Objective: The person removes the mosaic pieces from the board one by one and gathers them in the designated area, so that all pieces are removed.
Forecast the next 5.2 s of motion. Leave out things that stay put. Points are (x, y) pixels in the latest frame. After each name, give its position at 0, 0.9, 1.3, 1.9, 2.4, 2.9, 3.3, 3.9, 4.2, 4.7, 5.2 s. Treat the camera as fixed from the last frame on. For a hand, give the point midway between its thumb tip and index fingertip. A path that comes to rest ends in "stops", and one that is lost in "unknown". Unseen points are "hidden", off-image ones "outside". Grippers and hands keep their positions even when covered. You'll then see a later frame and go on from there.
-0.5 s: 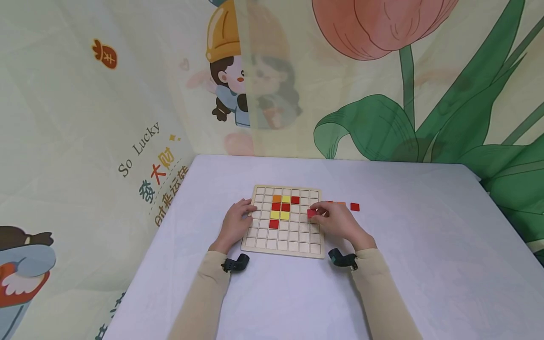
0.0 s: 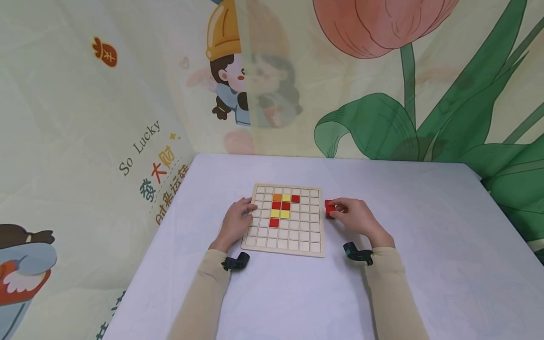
red square mosaic tile: (330, 210) (343, 215) stops
right hand: (330, 210) (343, 215) (342, 216) (343, 217) (343, 216) (344, 213) (335, 209) (299, 217) (284, 222) (274, 225) (273, 225)

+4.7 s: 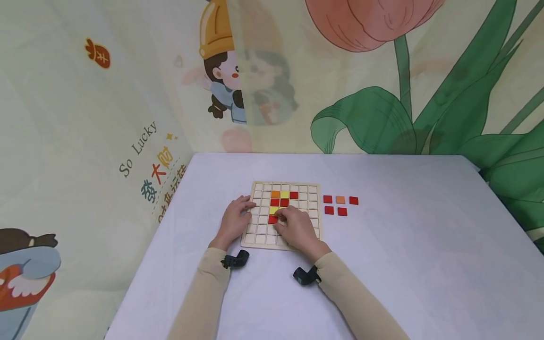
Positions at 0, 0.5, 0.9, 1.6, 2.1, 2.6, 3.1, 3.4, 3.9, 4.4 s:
red square mosaic tile: (272, 219) (272, 219) (273, 219) (273, 219) (283, 215) (303, 209) (322, 203) (334, 203) (349, 205) (358, 211)
right hand: (273, 222) (272, 221) (272, 221) (270, 221) (281, 216) (302, 209) (323, 203) (335, 204) (351, 205) (359, 211)

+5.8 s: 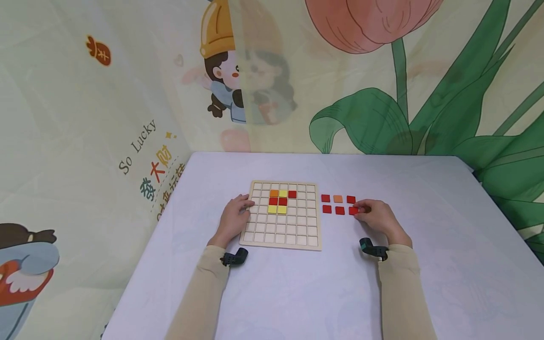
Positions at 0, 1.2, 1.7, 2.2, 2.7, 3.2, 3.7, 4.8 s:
yellow square mosaic tile: (282, 210) (282, 210) (282, 210) (282, 210) (281, 209) (281, 209) (282, 208) (310, 213)
right hand: (354, 211) (307, 208) (288, 213) (282, 211) (281, 211) (280, 210) (281, 209) (309, 213)

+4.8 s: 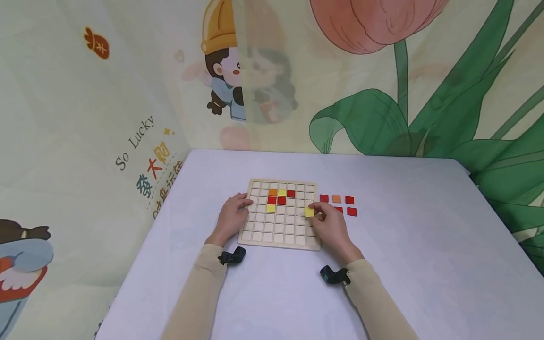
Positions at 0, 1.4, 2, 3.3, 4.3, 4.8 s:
yellow square mosaic tile: (309, 212) (327, 219) stops
right hand: (309, 213) (327, 220) (327, 220) (323, 213) (295, 193) (289, 194)

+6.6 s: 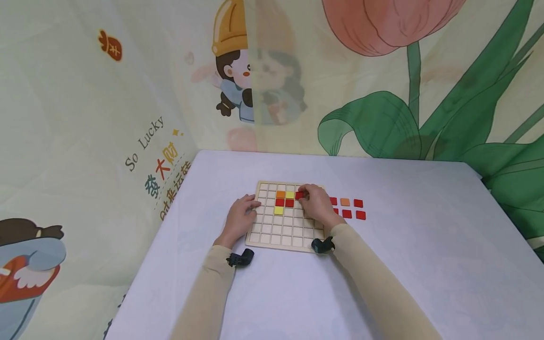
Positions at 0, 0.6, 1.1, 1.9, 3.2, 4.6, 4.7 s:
red square mosaic tile: (300, 195) (306, 198) (317, 204) (338, 212) (350, 224) stops
right hand: (297, 195) (305, 198) (317, 204) (338, 213) (351, 225) stops

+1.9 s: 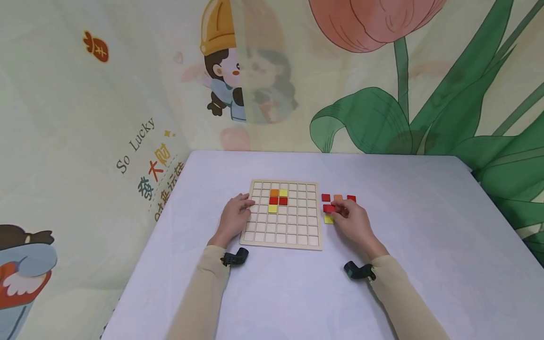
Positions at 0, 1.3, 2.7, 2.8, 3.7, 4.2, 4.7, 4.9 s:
red square mosaic tile: (331, 209) (342, 220) stops
right hand: (331, 210) (344, 221) (342, 219) (342, 218) (304, 209) (286, 209) (276, 209) (275, 210)

